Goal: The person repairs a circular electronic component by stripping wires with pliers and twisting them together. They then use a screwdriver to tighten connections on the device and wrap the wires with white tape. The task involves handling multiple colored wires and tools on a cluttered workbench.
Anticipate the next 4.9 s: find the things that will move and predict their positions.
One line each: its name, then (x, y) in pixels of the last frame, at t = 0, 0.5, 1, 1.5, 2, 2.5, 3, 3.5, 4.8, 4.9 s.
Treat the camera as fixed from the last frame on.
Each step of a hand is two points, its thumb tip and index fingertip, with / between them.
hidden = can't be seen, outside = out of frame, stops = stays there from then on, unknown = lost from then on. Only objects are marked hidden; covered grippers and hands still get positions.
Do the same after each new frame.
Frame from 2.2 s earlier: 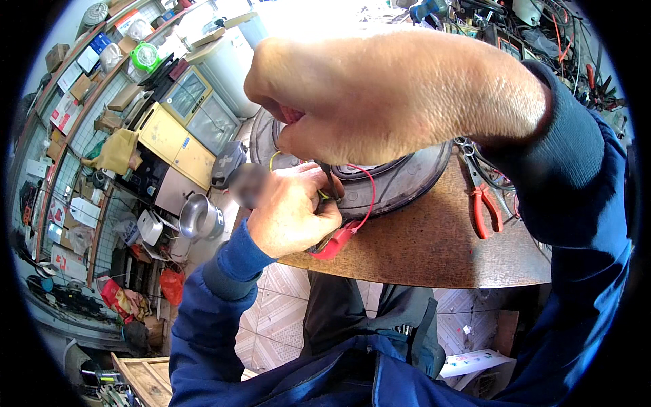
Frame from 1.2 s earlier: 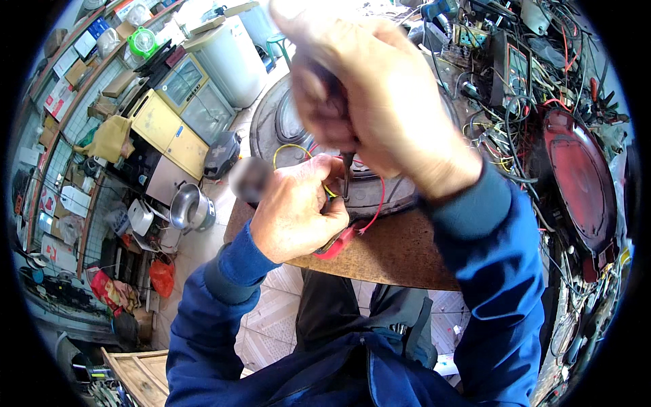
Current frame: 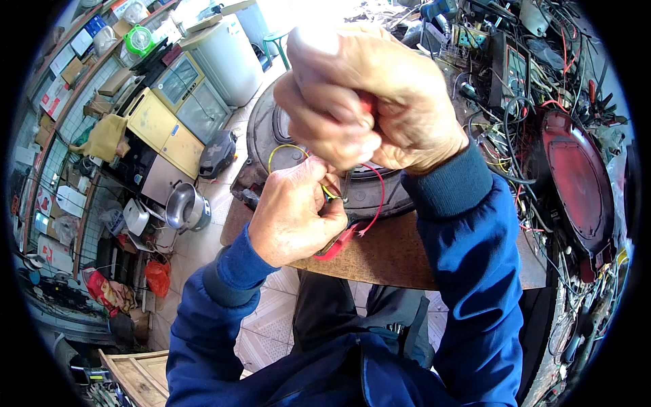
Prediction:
red-handled screwdriver: (360, 122) (383, 119) (365, 129) (346, 170) (344, 126) (317, 132) (329, 166) (352, 153) (358, 179) (359, 176)
left hand: (333, 201)/(335, 179) (328, 203)/(335, 173) (332, 201)/(332, 184) (335, 203)/(344, 171) (334, 201)/(340, 172) (333, 202)/(314, 215) (334, 200)/(340, 173) (333, 204)/(343, 184) (336, 202)/(333, 189) (331, 202)/(329, 188)
right hand: (305, 0)/(349, 106) (335, 7)/(373, 119) (290, 24)/(377, 110) (297, 31)/(293, 72) (303, 15)/(318, 70) (237, 74)/(301, 130) (236, 38)/(283, 114) (284, 17)/(321, 84) (219, 85)/(283, 144) (228, 72)/(298, 133)

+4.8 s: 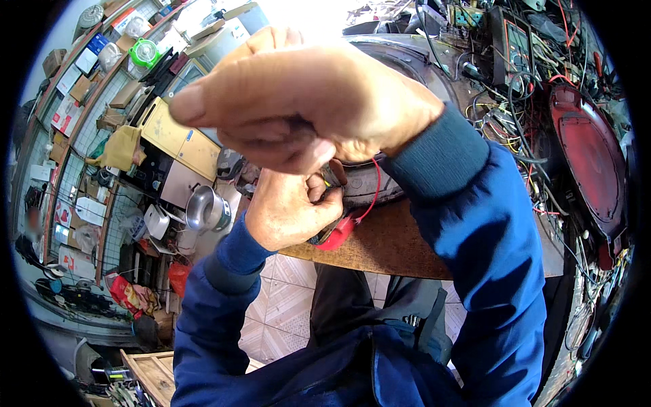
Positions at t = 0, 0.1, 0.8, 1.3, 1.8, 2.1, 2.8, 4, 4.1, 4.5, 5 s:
red-handled screwdriver: (321, 161) (317, 157) hidden hidden (310, 129) (307, 109) (303, 115) (474, 193) (473, 196) (467, 200) (470, 201)
left hand: (335, 192)/(330, 179) (330, 192)/(327, 178) (338, 193)/(335, 175) (334, 187)/(333, 176) (331, 194)/(335, 162) (342, 189)/(339, 171) (338, 191)/(337, 162) (317, 179)/(331, 168) (317, 189)/(329, 174) (318, 190)/(319, 181) (310, 193)/(317, 178)
right hand: (187, 93)/(248, 135) (189, 81)/(256, 123) (199, 74)/(226, 98) (192, 103)/(212, 102) (282, 116)/(287, 98) (329, 111)/(334, 91) (328, 116)/(329, 87) (495, 204)/(492, 202) (489, 205)/(488, 203) (483, 210)/(483, 206) (484, 209)/(485, 206)

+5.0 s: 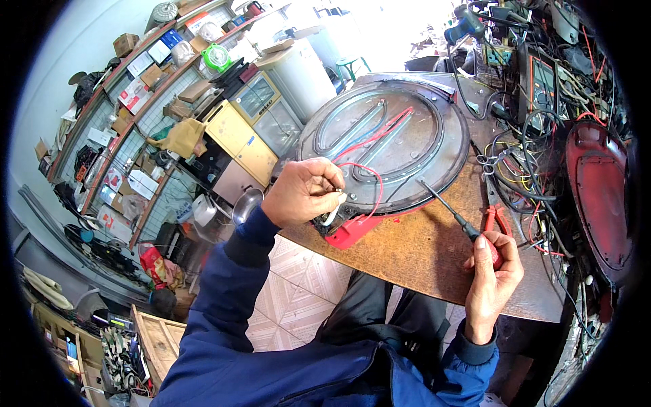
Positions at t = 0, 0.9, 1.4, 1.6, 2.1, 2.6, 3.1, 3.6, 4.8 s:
red-handled screwdriver: (469, 229) (467, 230) (467, 231) (467, 231) (470, 230) (485, 226) (483, 223) (475, 226) hidden
short yellow wire: hidden (330, 153) (328, 152) (329, 153) (327, 153) (341, 178) hidden hidden (317, 159)
left hand: (335, 200)/(341, 188) (343, 197)/(345, 185) (332, 192)/(336, 186) (326, 186)/(332, 179) (332, 207)/(339, 195) (364, 154)/(362, 148) (482, 112)/(486, 104) (348, 193)/(345, 188) (335, 187)/(317, 200)
right hand: (481, 237)/(483, 235) (480, 240)/(482, 239) (480, 241)/(482, 239) (481, 241)/(483, 239) (484, 240)/(487, 236) (498, 241)/(501, 237) (494, 239)/(497, 234) (481, 242)/(488, 239) (360, 200)/(356, 184)

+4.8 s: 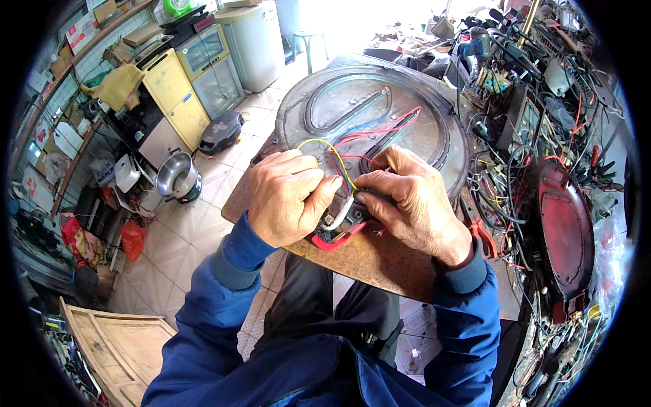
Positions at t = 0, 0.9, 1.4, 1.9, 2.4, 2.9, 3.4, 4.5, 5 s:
metal scissors: (472, 175) (472, 175) (472, 175) (472, 175) (472, 175) (472, 175) (472, 175) (469, 221) (384, 241)
short yellow wire: (323, 142) (353, 124) (353, 123) (350, 104) (347, 95) (357, 112) (368, 138) (363, 129) (366, 132)
left hand: (338, 181)/(309, 193) (336, 182)/(310, 194) (337, 182)/(313, 193) (361, 195)/(356, 176) (348, 183)/(354, 173) (344, 172)/(343, 172) (342, 176)/(342, 175) (360, 183)/(359, 170) (362, 182)/(362, 167)
right hand: (366, 200)/(363, 181) (372, 184)/(380, 183) (375, 180)/(382, 178) (372, 187)/(373, 174) (475, 262)/(477, 254) (474, 252)/(482, 249) (472, 216)/(480, 214) (487, 257)/(486, 234) (393, 283)/(388, 260)

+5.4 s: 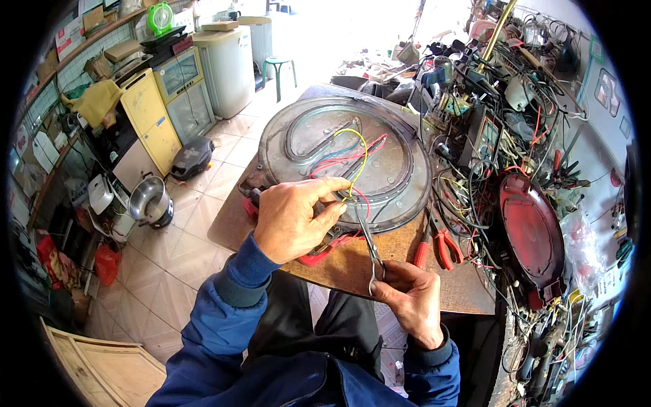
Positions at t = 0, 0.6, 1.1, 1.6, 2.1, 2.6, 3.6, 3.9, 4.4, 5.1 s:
metal scissors: (369, 246) (363, 231) (367, 238) (437, 212) (448, 223) (451, 222) (441, 227) (429, 232) (450, 262) (461, 269)
short yellow wire: (359, 135) (341, 160) (340, 159) (344, 153) (372, 169) hidden hidden hidden hidden hidden
left hand: (341, 208)/(345, 186) (339, 208)/(349, 164) (341, 211)/(341, 171) (335, 196)/(339, 184) (363, 162)/(364, 161) (481, 141)/(486, 110) (383, 276)/(381, 270) (380, 281)/(378, 276) (377, 274)/(375, 271) (367, 253)/(347, 265)
right hand: (372, 284)/(378, 268) (366, 267)/(369, 251) (371, 271)/(372, 259) (440, 238)/(446, 233) (448, 239)/(452, 237) (446, 243)/(451, 244) (438, 250)/(445, 240) (442, 252)/(446, 235) (454, 283)/(465, 268) (449, 285)/(460, 275)

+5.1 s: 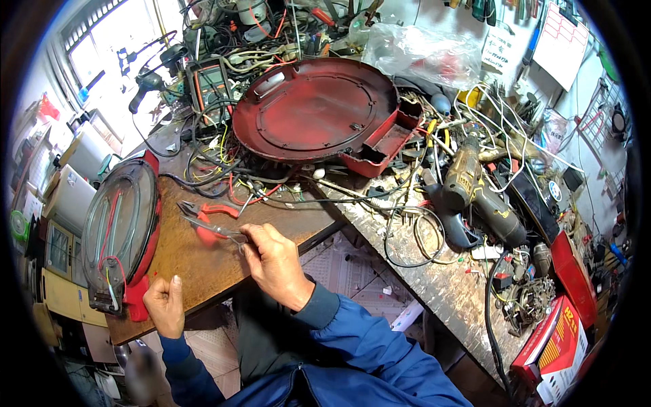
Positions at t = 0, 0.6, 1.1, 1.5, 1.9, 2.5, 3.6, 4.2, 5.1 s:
metal scissors: (222, 232) (207, 227) (195, 223) (195, 223) (189, 219) (220, 227) (204, 275) (220, 249) (191, 265)
white insulating sleeve: hidden hidden hidden hidden hidden (227, 124) (173, 242) (196, 209) (202, 237)
left hand: (175, 279)/(172, 298) (255, 217)/(246, 207) (367, 175)/(380, 158) (419, 178)/(424, 170) (418, 170)/(421, 160) (189, 97)/(205, 103) (158, 257)/(169, 235) (169, 257)/(171, 246) (170, 252)/(175, 244)
right hand: (246, 245)/(244, 228) (246, 240)/(246, 225) (237, 247)/(237, 238) (233, 255)/(232, 246) (236, 258)/(234, 247) (247, 241)/(245, 225) (216, 306)/(216, 296) (227, 278)/(232, 273) (200, 284)/(205, 285)

